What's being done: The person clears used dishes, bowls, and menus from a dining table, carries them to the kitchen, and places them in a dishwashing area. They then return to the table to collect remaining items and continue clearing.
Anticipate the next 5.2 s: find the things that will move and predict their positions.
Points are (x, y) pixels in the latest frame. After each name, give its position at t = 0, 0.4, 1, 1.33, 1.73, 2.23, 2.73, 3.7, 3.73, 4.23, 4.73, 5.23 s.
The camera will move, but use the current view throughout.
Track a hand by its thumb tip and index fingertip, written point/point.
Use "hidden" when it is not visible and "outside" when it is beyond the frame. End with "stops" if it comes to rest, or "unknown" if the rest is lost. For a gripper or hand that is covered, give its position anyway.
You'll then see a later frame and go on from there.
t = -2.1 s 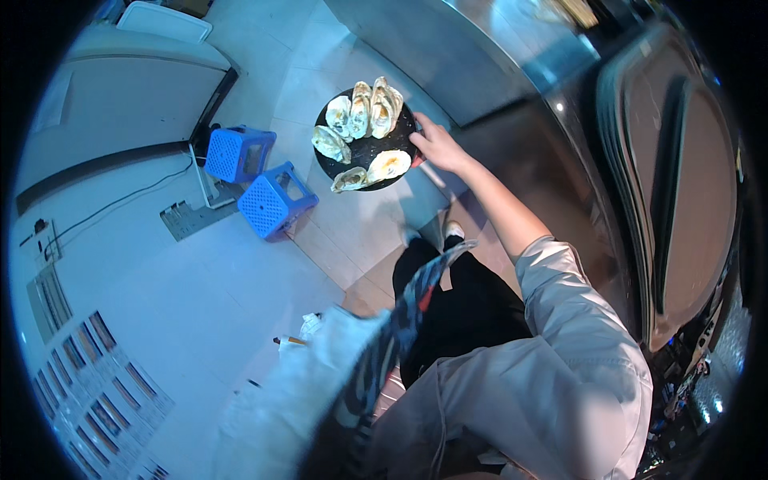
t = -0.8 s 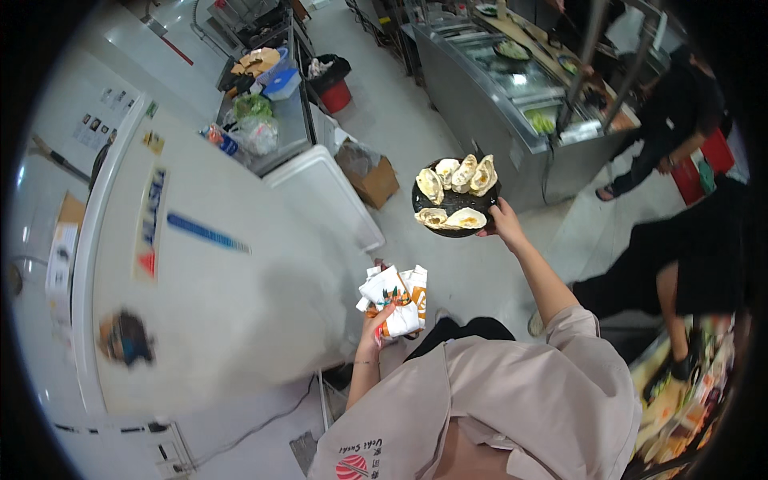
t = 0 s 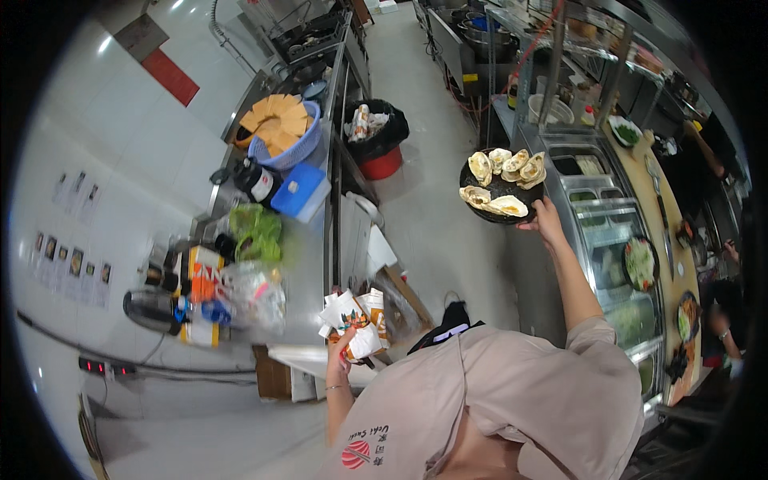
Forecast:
round black plate with ice: (502, 188) (456, 107) (379, 62) (347, 61) (324, 79) (321, 88) (327, 91) (323, 72) stops
bunch of orange and white paper wrappers: (353, 322) (354, 203) (349, 169) (347, 144) (372, 117) (383, 106) (372, 116) (389, 87) (390, 87) (399, 85) (406, 92) (402, 117)
black woven basket with handle: hidden (377, 232) (360, 172) (353, 149) (369, 142) (388, 131) (371, 137) (398, 108) (399, 108) (404, 108) (411, 116) (415, 134)
wide oyster shell: (480, 167) (432, 87) (361, 50) (331, 52) (311, 72) (309, 83) (314, 87) (311, 67) stops
cluster of three oyster shells: (515, 166) (460, 85) (379, 46) (345, 48) (320, 68) (314, 79) (319, 82) (316, 64) stops
long white oyster shell: (509, 206) (470, 129) (392, 80) (359, 77) (335, 92) (332, 100) (340, 103) (332, 100) (331, 100) (327, 99) (263, 142) hidden
small oyster shell: (475, 197) (436, 114) (367, 68) (337, 66) (319, 80) (319, 88) (326, 93) (331, 63) stops
left hand: (351, 329)/(347, 318) (350, 211)/(347, 210) (349, 177)/(347, 185) (350, 156)/(348, 164) (384, 132)/(381, 147) (397, 120)/(398, 135) (383, 130)/(382, 144) (407, 98)/(407, 113) (408, 97)/(409, 112) (418, 93)/(420, 108) (427, 100)/(430, 113) (423, 128)/(425, 137)
right hand: (533, 203)/(528, 199) (489, 119)/(488, 120) (403, 66)/(401, 70) (368, 66)/(366, 69) (339, 80)/(337, 84) (332, 89)/(331, 94) (338, 92)/(339, 95) (341, 94)/(332, 97) (340, 95)/(330, 97) (330, 98)/(321, 99) (267, 139)/(260, 141) (320, 81)/(303, 85)

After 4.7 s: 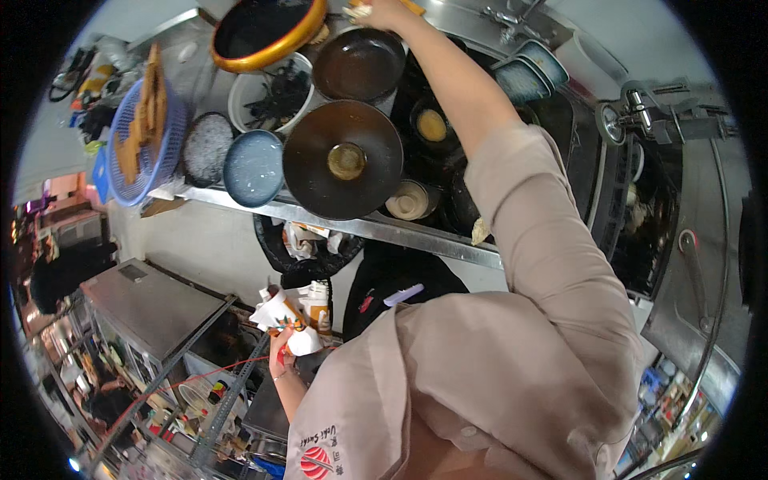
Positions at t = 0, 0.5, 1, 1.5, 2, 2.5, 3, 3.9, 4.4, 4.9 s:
bunch of orange and white paper wrappers: (292, 316) (269, 277) (260, 277) (267, 271) (271, 236) (273, 235) (307, 231) (312, 243) stops
black woven basket with handle: (305, 288) (285, 277) (283, 284) (292, 265) (312, 259) (310, 261) (297, 255) (296, 255) (278, 287) (234, 141)
wide oyster shell: (473, 159) (473, 159) (473, 159) (473, 159) (473, 159) (473, 159) (473, 159) (456, 187) outside hidden
cluster of three oyster shells: (512, 179) (512, 179) (506, 168) (510, 167) (393, 29) (379, 19) (379, 19) (379, 19) hidden hidden
left hand: (287, 328)/(286, 314) (261, 291)/(270, 284) (251, 287)/(259, 278) (262, 276)/(270, 269) (286, 236)/(280, 244) (293, 232)/(290, 242) (291, 232)/(279, 241) (309, 246)/(289, 245) (278, 273)/(268, 278) (211, 215)/(214, 192)
right hand: (360, 20)/(368, 6) (496, 166)/(521, 124) (518, 204)/(497, 157) (509, 189)/(510, 149) (380, 24)/outside (317, 45)/(295, 18) (405, 203)/(398, 174) (457, 198)/(467, 176) outside (437, 175)/(446, 143)

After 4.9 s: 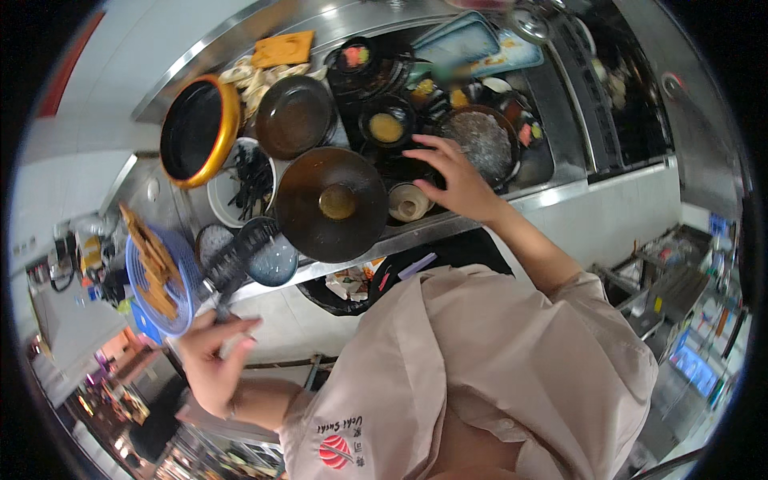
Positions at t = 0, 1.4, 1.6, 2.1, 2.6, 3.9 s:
black woven basket with handle: (240, 258) (353, 61) stops
light blue rectangular plate: (510, 54) (501, 46) (497, 36) (494, 31) hidden hidden
left hand: (258, 338)/(250, 317) (476, 47)/(467, 29) (480, 48)/(469, 31) (473, 44)/(468, 20) (465, 118)/(472, 112) (484, 113)/(489, 121)
right hand: (420, 183)/(410, 152) (509, 43)/(503, 45) (499, 32)/(494, 32) (498, 23)/(498, 25) outside (432, 8)/outside

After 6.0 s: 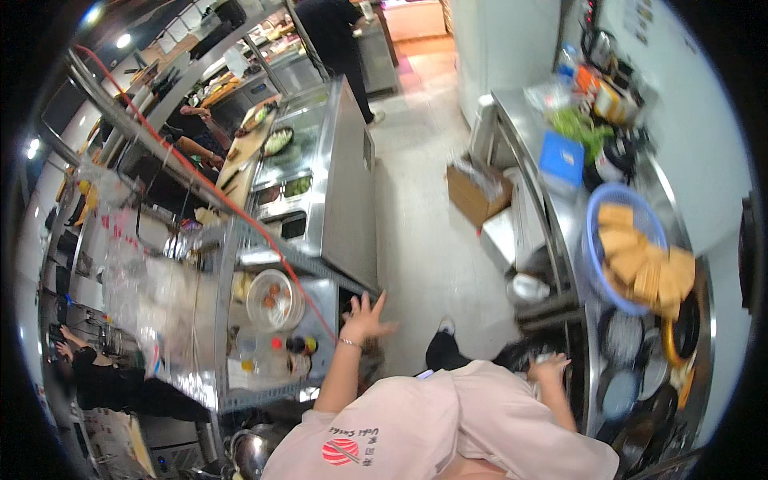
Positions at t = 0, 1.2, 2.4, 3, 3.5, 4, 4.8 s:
left hand: (394, 329)/(377, 295) (394, 63)/(387, 51) (400, 3)/(396, 5) outside outside outside/(380, 1) (352, 8)/(350, 9)
right hand: (520, 361)/(529, 351) (437, 78)/(440, 63) (437, 1)/outside outside outside (409, 14)/(407, 15) (367, 26)/(366, 27)

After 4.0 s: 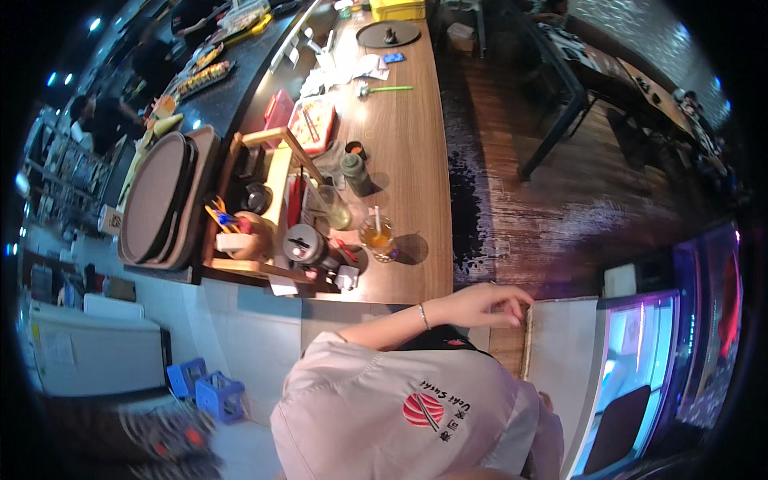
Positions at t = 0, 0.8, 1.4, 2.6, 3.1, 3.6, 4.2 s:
green pen with flower top: (385, 89) (385, 89) (385, 89) (385, 89) (385, 89) (390, 90) (381, 13)
left hand: (514, 324)/(529, 304) (573, 157)/(571, 150) (487, 194)/(483, 205) (503, 136)/(508, 140) (504, 120)/(510, 123) (405, 118)/(408, 123) (384, 32)/(379, 33)
right hand: (530, 402)/(544, 393) (569, 237)/(568, 236) (537, 137)/(536, 140) (338, 43)/(336, 46) (316, 53)/(313, 53) (405, 61)/(402, 64) (385, 40)/(376, 42)

